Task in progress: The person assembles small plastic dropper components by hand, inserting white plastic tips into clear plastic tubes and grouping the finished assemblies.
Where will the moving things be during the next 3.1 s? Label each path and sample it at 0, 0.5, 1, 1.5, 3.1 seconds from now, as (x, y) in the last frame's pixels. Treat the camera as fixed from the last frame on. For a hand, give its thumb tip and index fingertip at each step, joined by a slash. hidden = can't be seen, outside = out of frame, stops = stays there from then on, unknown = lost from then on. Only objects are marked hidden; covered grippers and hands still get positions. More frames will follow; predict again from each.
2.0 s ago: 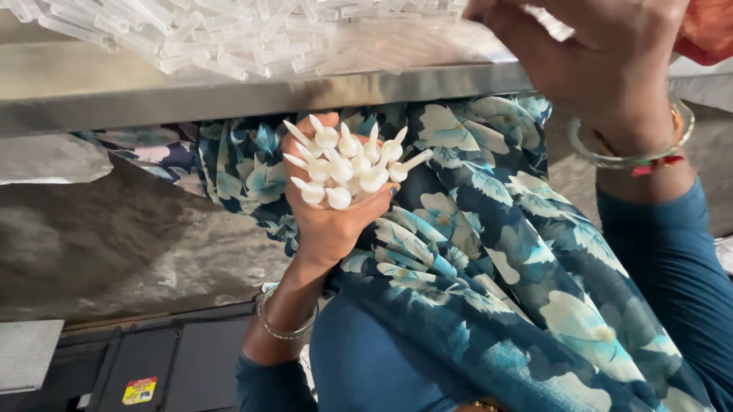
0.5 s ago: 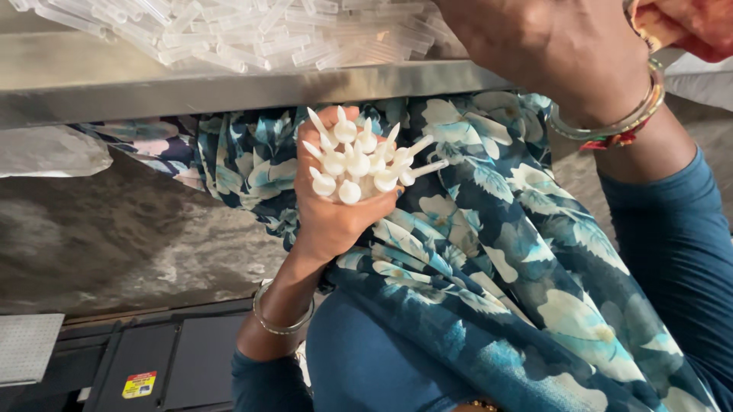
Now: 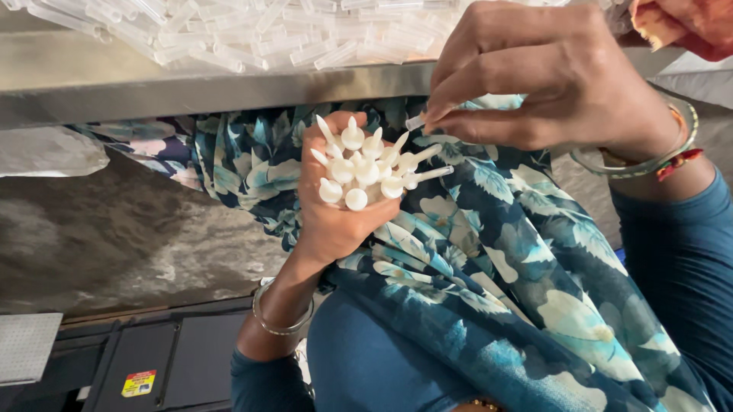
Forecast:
bunch of white-tipped plastic droppers: (365, 168) (378, 178) (381, 180) (368, 166) (355, 156)
clear plastic tube cap: (416, 121) (425, 154) hidden hidden hidden
left hand: (399, 197)/(357, 123) (405, 200)/(371, 128) (406, 210)/(395, 152) (398, 198)/(361, 126) (387, 188)/(345, 116)
right hand: (449, 131)/(440, 115) (468, 151)/(446, 135) (442, 160)/(423, 142) (465, 33)/(460, 20) (440, 62)/(446, 43)

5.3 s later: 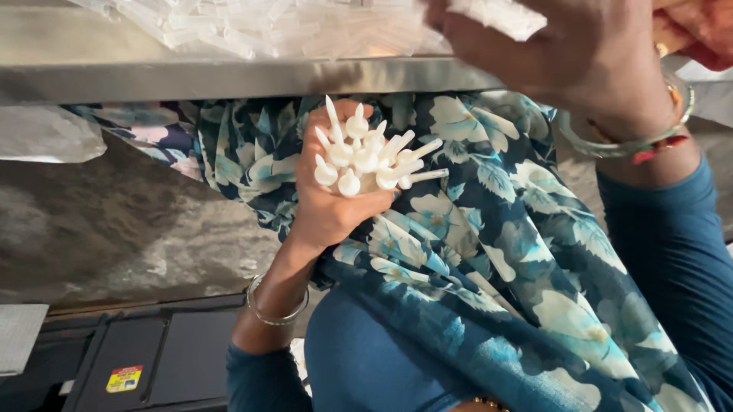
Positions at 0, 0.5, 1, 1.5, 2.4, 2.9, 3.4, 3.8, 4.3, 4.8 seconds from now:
bunch of white-tipped plastic droppers: (364, 157) (381, 168) (379, 167) (379, 169) (397, 177) (383, 168) (396, 176) (406, 182) (390, 167) (391, 167)
left hand: (392, 191)/(359, 119) (395, 200)/(386, 131) (397, 205)/(388, 141) (394, 200)/(382, 131) (415, 198)/(397, 132) (395, 196)/(379, 126) (409, 198)/(394, 130) (410, 198)/(367, 90) (399, 198)/(355, 81) (399, 193)/(359, 76)
right hand: (469, 31)/(459, 19) (435, 147)/(428, 136) (459, 103)/(452, 97) (444, 32)/(455, 6) (442, 131)/(448, 109) outside (406, 116)/(405, 102) (410, 151)/(403, 128) unknown

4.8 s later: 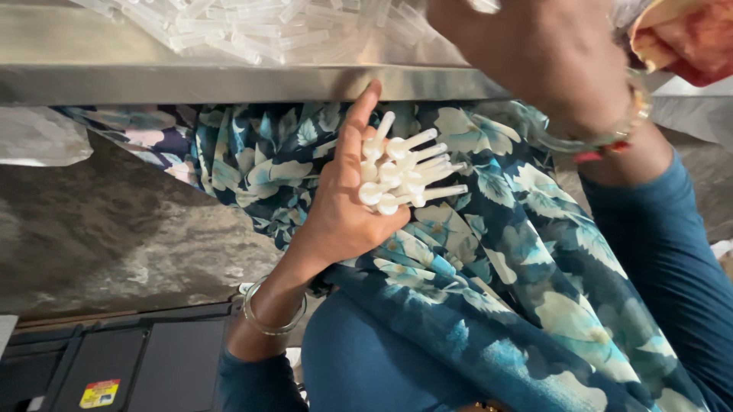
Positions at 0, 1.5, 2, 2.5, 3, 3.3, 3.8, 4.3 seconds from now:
left hand: (403, 198)/(367, 82) (403, 199)/(351, 93) (404, 199)/(356, 91) (400, 190)/(355, 92) (398, 198)/(359, 88) (398, 197)/(355, 86) (400, 194)/(350, 85) (422, 192)/(361, 84)
right hand: (457, 20)/(450, 15) (447, 26)/(424, 8) (436, 169)/(431, 150) (435, 126)/(429, 89) (445, 30)/(429, 10) (413, 20)/(409, 10) (425, 99)/(430, 83) (432, 216)/(402, 177)

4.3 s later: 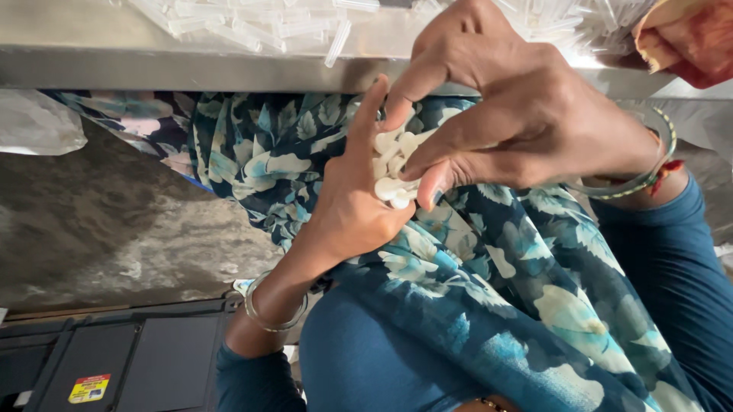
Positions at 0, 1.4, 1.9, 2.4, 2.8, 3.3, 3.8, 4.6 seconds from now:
bunch of white-tipped plastic droppers: (396, 169) (382, 159) (387, 158) (380, 153) (367, 145) (370, 147) (382, 159) (373, 158)
left hand: (426, 188)/(369, 76) (394, 191)/(372, 95) (405, 188)/(360, 87) (403, 183)/(353, 93) (386, 187)/(337, 91) (387, 187)/(344, 94) (395, 189)/(359, 103) (385, 194)/(350, 107)
right hand: (442, 209)/(413, 168) (440, 119)/(446, 95) (426, 186)/(419, 166) (443, 131)/(426, 113) (435, 10)/(442, 8) (483, 22)/(468, 4) (441, 169)/(431, 138) (453, 20)/(445, 13)

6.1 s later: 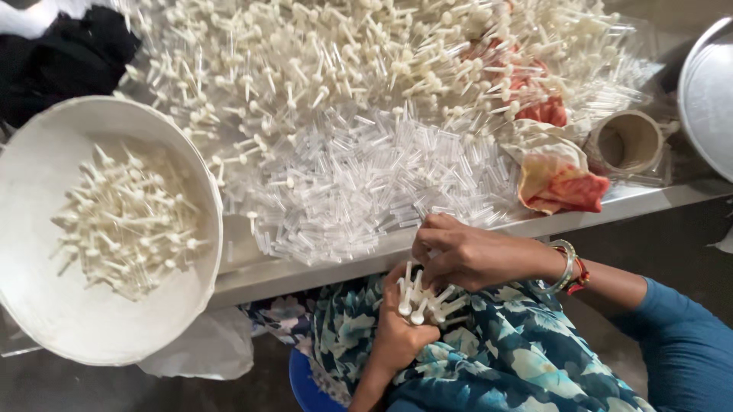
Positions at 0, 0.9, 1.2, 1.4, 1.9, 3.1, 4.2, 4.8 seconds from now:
bunch of white-tipped plastic droppers: (421, 301) (263, 245) (253, 257) (256, 261) (277, 230) (269, 203) (284, 240) (303, 233)
single white-tipped plastic dropper: hidden hidden hidden hidden hidden (383, 173) (348, 158) (321, 230)
left hand: (437, 330)/(411, 264) (295, 241)/(237, 232) (288, 245)/(232, 243) (287, 236)/(231, 237) (292, 215)/(238, 216) (300, 203)/(243, 191) (310, 248)/(268, 219) (336, 245)/(294, 214)
right hand: (438, 295)/(425, 286) (484, 261)/(453, 253) (480, 274)/(452, 258) (481, 285)/(452, 264) (477, 262)/(445, 244) (395, 192)/(385, 168) (351, 168)/(343, 167) (326, 219)/(314, 212)

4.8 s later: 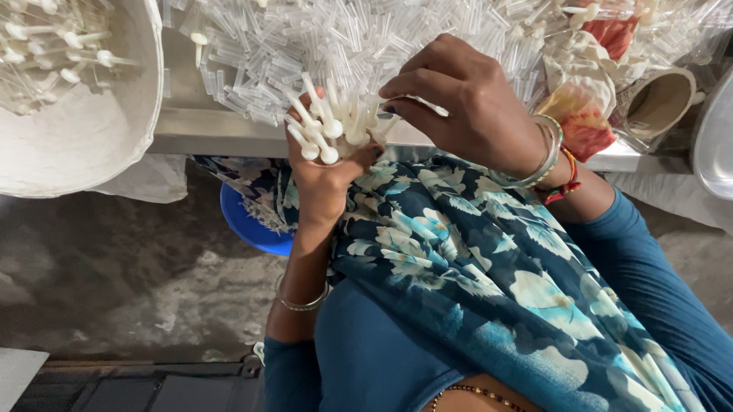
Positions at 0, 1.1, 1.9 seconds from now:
bunch of white-tipped plastic droppers: (331, 124) (347, 131) (372, 156)
single white-tipped plastic dropper: (384, 124) (395, 143) hidden
left hand: (372, 153)/(324, 93) (386, 156)/(339, 97) (400, 174)/(340, 107)
right hand: (393, 110)/(386, 92) (403, 130)/(402, 118) (428, 138)/(418, 112)

